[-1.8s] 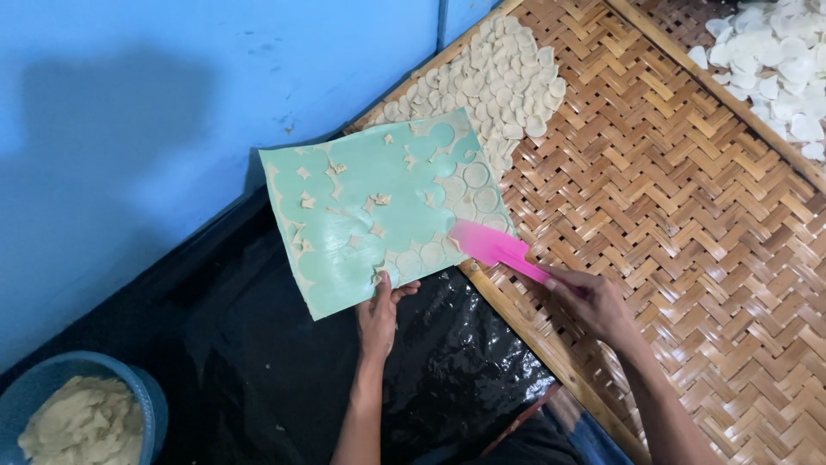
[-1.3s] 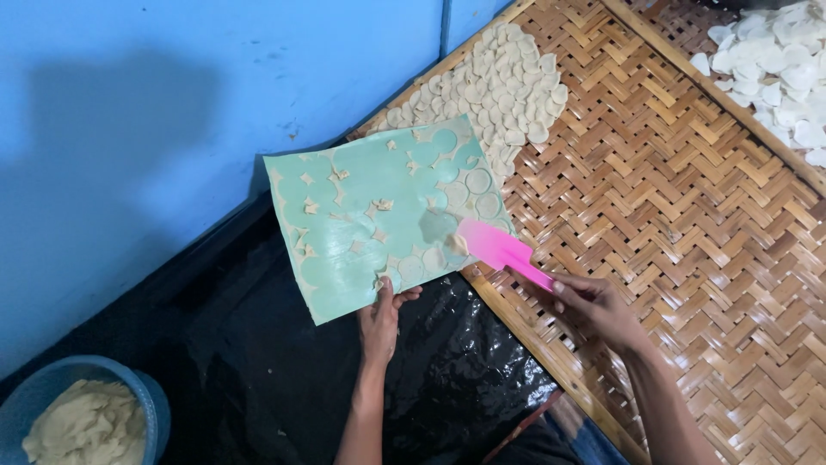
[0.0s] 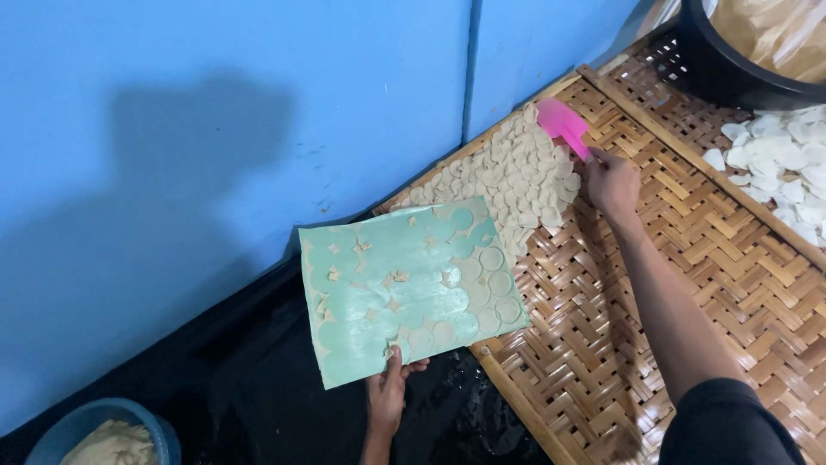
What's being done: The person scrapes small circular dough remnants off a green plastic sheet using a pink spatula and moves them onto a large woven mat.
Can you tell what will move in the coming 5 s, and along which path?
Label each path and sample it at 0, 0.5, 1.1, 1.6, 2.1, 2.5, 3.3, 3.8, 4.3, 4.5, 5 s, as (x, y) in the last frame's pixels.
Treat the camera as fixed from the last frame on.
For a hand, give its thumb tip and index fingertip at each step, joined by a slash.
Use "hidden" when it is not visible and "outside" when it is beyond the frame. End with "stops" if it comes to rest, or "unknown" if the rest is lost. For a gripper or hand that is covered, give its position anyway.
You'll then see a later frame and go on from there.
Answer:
green plastic sheet: (408, 287) (406, 280) (398, 263) stops
pink spatula: (568, 129) (560, 158) (490, 312) (485, 318) (489, 324) (530, 265) (579, 130) (577, 129) (583, 128) (594, 125) (475, 323)
small dough round: hidden hidden hidden (448, 311) (442, 308) (483, 237) (548, 109) (544, 107) (548, 118) stops
left hand: (395, 346)/(404, 336) (399, 346)/(411, 340) (392, 326)/(403, 322) (391, 329)/(402, 323) (391, 328)/(402, 322) (390, 324)/(400, 319) (392, 319)/(402, 316) (392, 321)/(401, 315) (393, 320)/(403, 316) (392, 324)/(403, 319) (391, 326)/(402, 321)
right hand: (592, 160)/(591, 148) (591, 210)/(591, 187) (534, 362)/(527, 341) (529, 362)/(521, 339) (540, 367)/(526, 355) (571, 320)/(559, 303) (598, 161)/(598, 152) (597, 162)/(597, 155) (599, 162)/(603, 145) (600, 186)/(616, 147) (524, 369)/(517, 348)

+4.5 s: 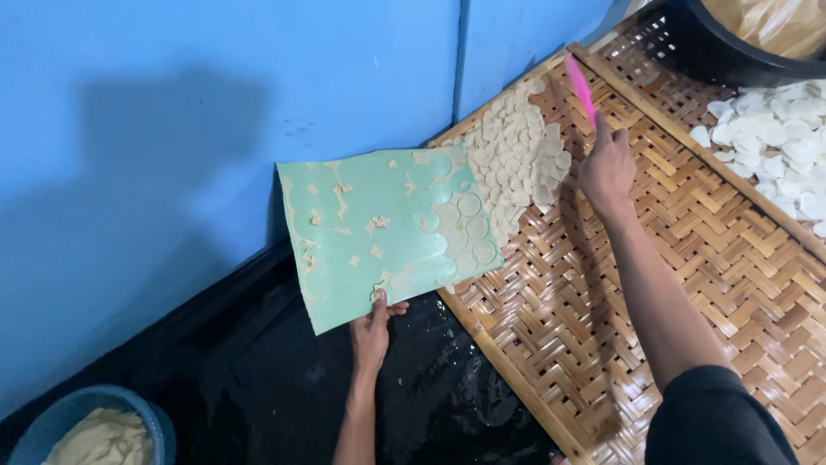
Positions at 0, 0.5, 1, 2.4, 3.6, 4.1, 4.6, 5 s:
pink spatula: (581, 90) (462, 289) (450, 288) (561, 118) (515, 261) (514, 279) (506, 281) (574, 155)
small dough round: hidden (417, 278) (417, 278) (528, 95) hidden hidden hidden hidden
small dough round: hidden hidden hidden hidden (468, 260) (468, 260) (461, 259) (538, 129)
right hand: (587, 153)/(602, 112) (510, 331)/(503, 312) (493, 329)/(487, 312) (582, 154)/(581, 144) (555, 311)/(547, 290) (550, 326)/(541, 306) (550, 329)/(538, 316) (598, 201)/(595, 188)

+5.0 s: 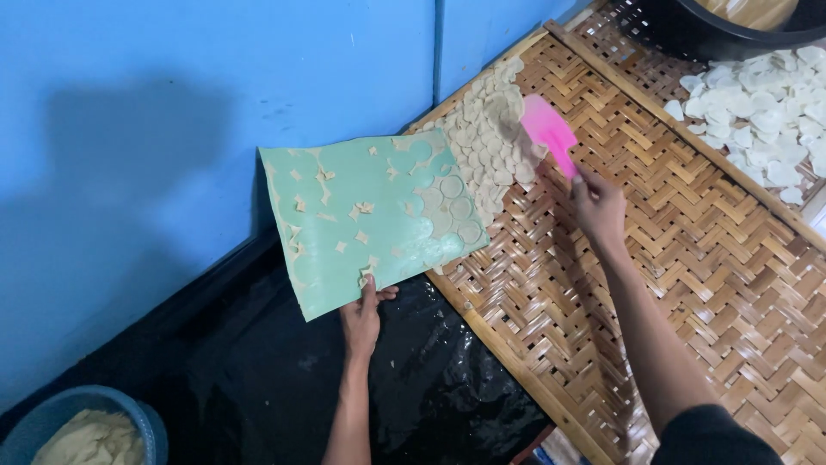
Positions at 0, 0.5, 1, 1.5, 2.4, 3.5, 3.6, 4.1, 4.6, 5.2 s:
pink spatula: (554, 134) (544, 93) (543, 100) (515, 247) (516, 246) (506, 264) (510, 268) (448, 290) (540, 173) (555, 100)
small dough round: (518, 110) (515, 74) hidden hidden hidden hidden hidden hidden hidden hidden
small dough round: hidden (468, 232) (468, 232) (468, 232) (468, 232) (468, 243) (470, 245) (400, 283) (504, 146) (523, 82)
right hand: (578, 179)/(575, 166) (561, 128)/(561, 116) (565, 153)/(564, 126) (550, 299)/(546, 277) (555, 299)/(547, 274) (563, 307)/(547, 296) (564, 308)/(547, 296) (507, 319)/(492, 311) (573, 222)/(564, 213) (574, 136)/(573, 123)

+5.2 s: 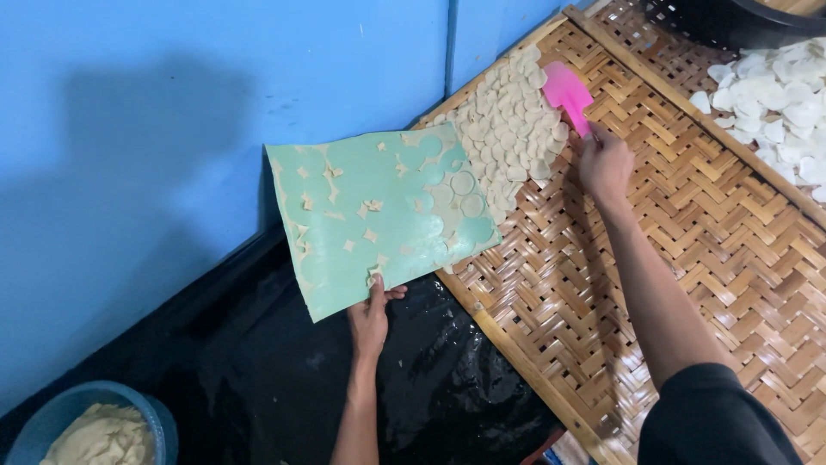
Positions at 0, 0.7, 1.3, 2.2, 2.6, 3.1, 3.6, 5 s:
pink spatula: (570, 98) (508, 230) (498, 222) (494, 216) (486, 221) (499, 225) (498, 224) (513, 244)
right hand: (590, 135)/(589, 122) (547, 274)/(543, 258) (544, 272)/(534, 246) (539, 262)/(527, 236) (538, 266)/(523, 240) (543, 266)/(533, 244) (541, 266)/(532, 243) (564, 280)/(548, 266)

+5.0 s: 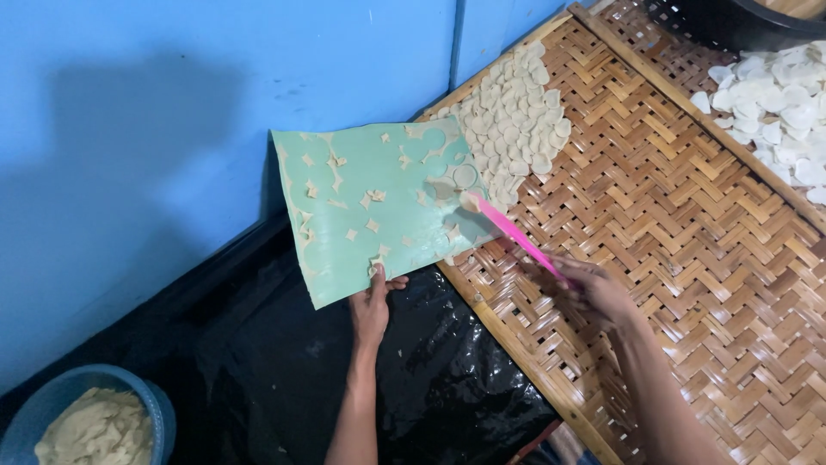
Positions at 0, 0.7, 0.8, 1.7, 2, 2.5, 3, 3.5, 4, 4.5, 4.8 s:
pink spatula: (515, 235) (581, 99) (580, 102) (526, 216) (521, 215) (513, 222) (513, 230) (604, 136) (602, 124) (518, 203) (497, 202)
small dough round: (470, 200) (546, 71) (545, 76) hidden hidden hidden hidden hidden hidden hidden hidden
small dough round: hidden (476, 195) (476, 195) (476, 195) (476, 195) (474, 197) (468, 210) (571, 104) stops
right hand: (566, 271)/(550, 257) (602, 137)/(604, 128) (599, 141)/(603, 131) (561, 266)/(557, 243) (557, 262)/(551, 239) (553, 271)/(546, 250) (558, 275)/(547, 260) (617, 186)/(614, 173) (619, 174)/(620, 148) (556, 253)/(550, 229) (536, 250)/(528, 227)

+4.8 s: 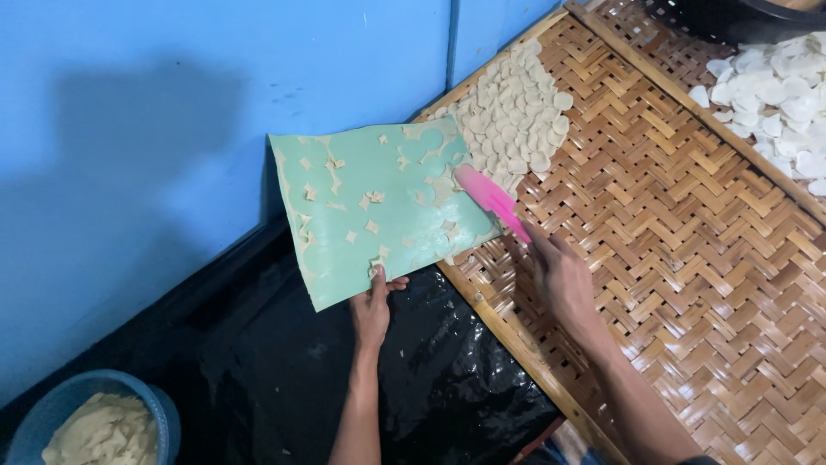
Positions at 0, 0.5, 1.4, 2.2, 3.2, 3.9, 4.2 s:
pink spatula: (494, 200) (513, 222) (488, 198) (486, 209) (475, 260) (464, 271) (470, 261)
small dough round: hidden hidden hidden (445, 189) (425, 257) (414, 267) (425, 250)
right hand: (534, 248)/(526, 224) (559, 262)/(546, 238) (526, 235)/(521, 221) (539, 252)/(524, 241) (541, 287)/(525, 273) (523, 293)/(508, 283) (530, 289)/(514, 281)

